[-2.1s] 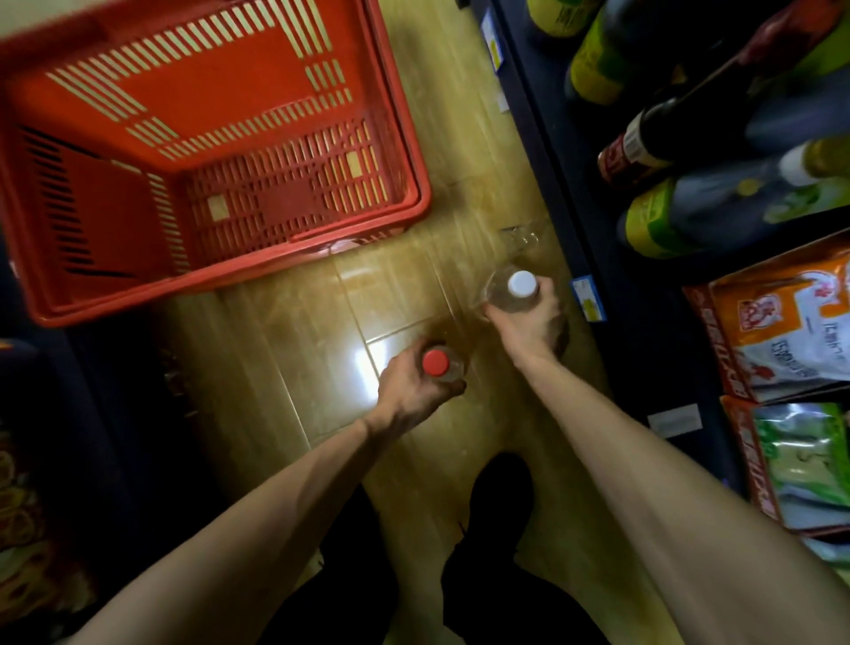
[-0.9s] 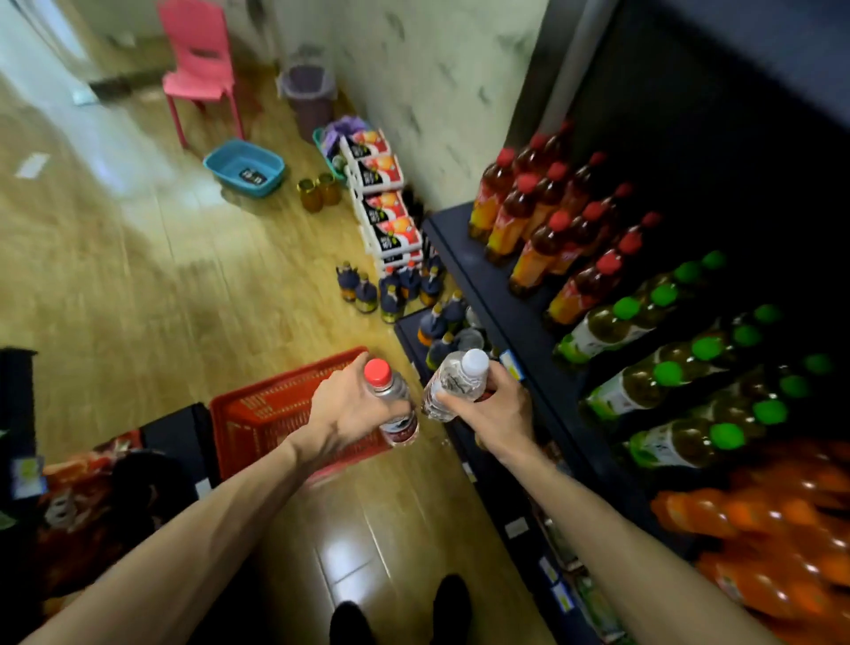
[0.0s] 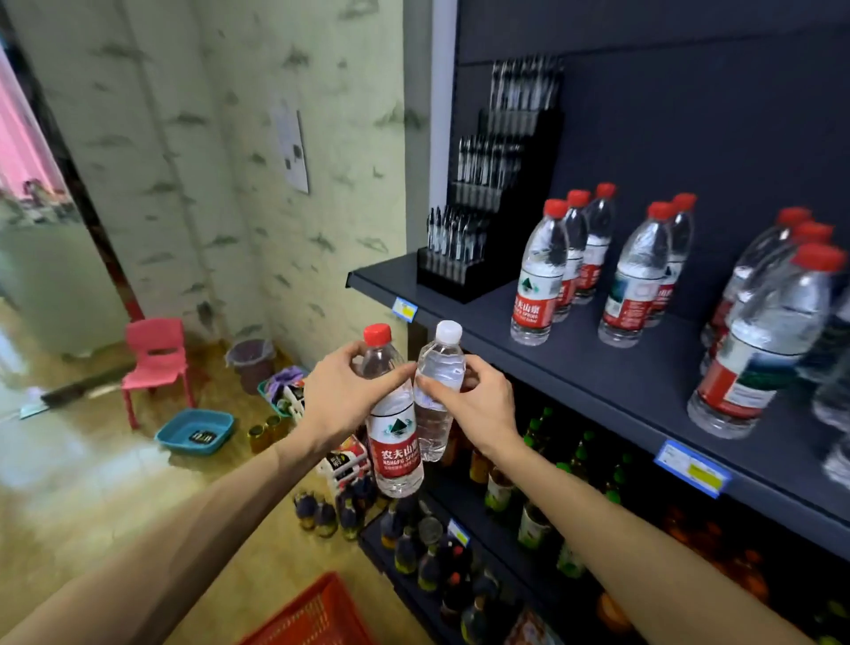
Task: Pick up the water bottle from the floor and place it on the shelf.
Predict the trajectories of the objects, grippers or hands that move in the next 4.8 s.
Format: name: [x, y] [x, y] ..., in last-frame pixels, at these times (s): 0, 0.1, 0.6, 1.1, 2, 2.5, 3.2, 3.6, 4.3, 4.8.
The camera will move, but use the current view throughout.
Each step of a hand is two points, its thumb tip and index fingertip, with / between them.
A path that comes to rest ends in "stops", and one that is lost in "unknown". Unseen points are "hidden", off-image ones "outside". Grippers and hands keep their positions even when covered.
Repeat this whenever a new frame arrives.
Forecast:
red-capped water bottle with red label: [392, 415] [401, 402] [499, 402] [849, 491] outside outside outside outside outside [662, 395]
white-capped clear water bottle: [437, 392] [449, 380] [571, 392] outside hidden outside outside outside stops
left hand: [415, 359]/[390, 361] [424, 346]/[399, 348] [539, 322]/[516, 333] outside outside outside outside outside outside [727, 325]/[668, 332]
right hand: [423, 378]/[444, 369] [433, 363]/[454, 355] [558, 358]/[576, 351] outside unknown

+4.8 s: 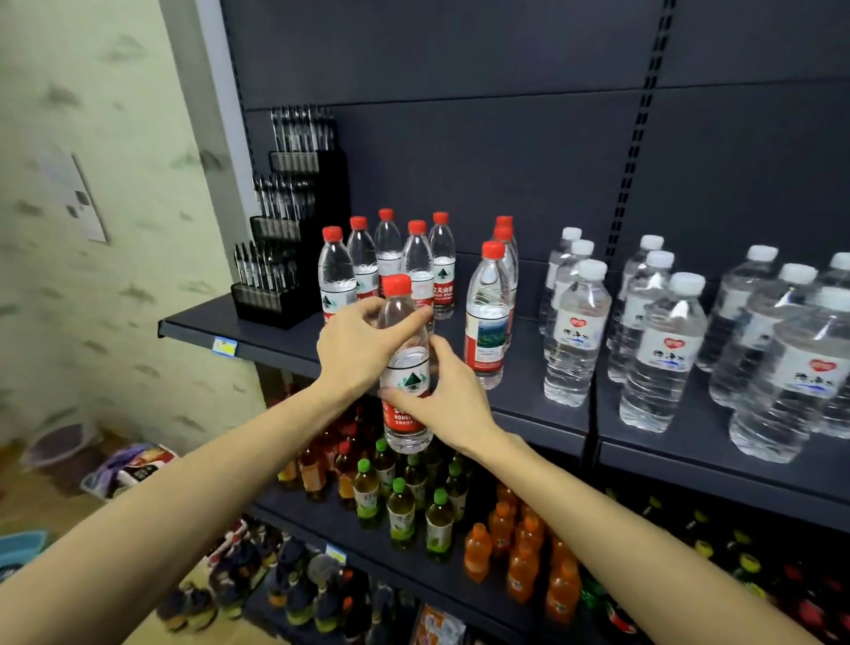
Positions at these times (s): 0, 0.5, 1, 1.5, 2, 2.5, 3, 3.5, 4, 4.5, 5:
red-capped water bottle with red label: [405, 366] [390, 308] [396, 300] [399, 303] [393, 300] [379, 295] [390, 298] stops
left hand: [428, 305]/[407, 318] [336, 303]/[338, 311] [320, 312]/[317, 310] [349, 306]/[329, 287] [346, 304]/[327, 285] [349, 312]/[317, 280] [404, 318]/[385, 295] [406, 317]/[378, 278] [460, 347]/[444, 310] [458, 362]/[452, 341] [448, 368]/[444, 353]
right hand: [379, 386]/[410, 338] [371, 322]/[412, 290] [375, 319]/[415, 286] [383, 340]/[415, 312] [373, 333]/[409, 312] [394, 326]/[424, 294] [452, 338]/[495, 321] [479, 318]/[511, 317] [490, 331]/[513, 318] [495, 333]/[509, 321] [498, 349]/[513, 336]

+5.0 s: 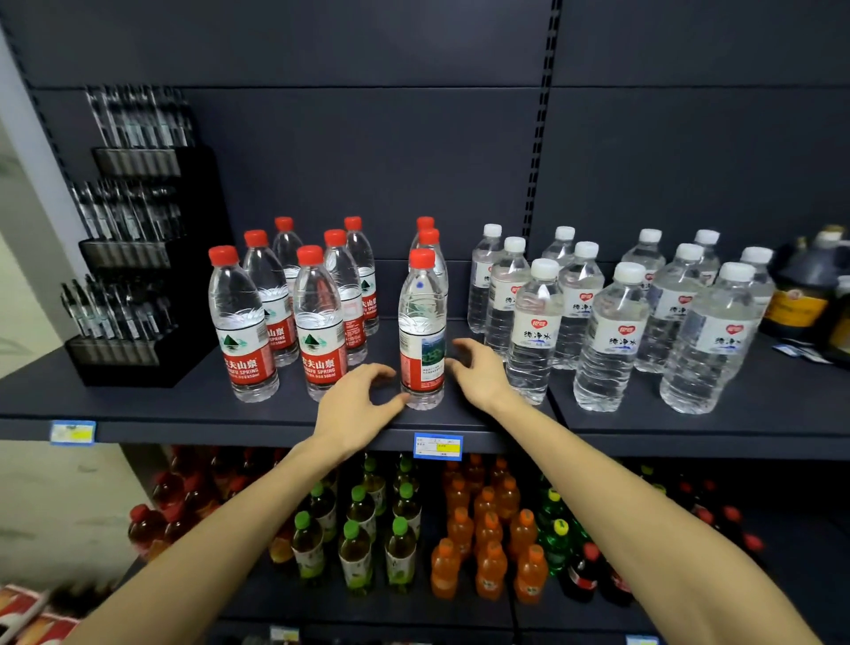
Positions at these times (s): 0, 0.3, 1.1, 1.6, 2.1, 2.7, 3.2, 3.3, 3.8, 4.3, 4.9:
left hand: [408, 395]/[397, 378] [415, 383]/[406, 412] [523, 386]/[503, 356] [510, 393]/[486, 359] [509, 389]/[487, 361] [511, 396]/[483, 362] [555, 381]/[543, 373] [577, 380]/[566, 371] [596, 387]/[563, 346] [597, 386]/[576, 353] [491, 337]/[486, 341]
right hand: [449, 360]/[457, 342] [463, 361]/[464, 345] [531, 387]/[540, 361] [531, 351]/[533, 332] [513, 341]/[518, 333] [531, 342]/[526, 336] [642, 374]/[636, 356] [646, 376]/[643, 356] [606, 369]/[616, 338] [607, 375]/[615, 340] [538, 346]/[532, 334]

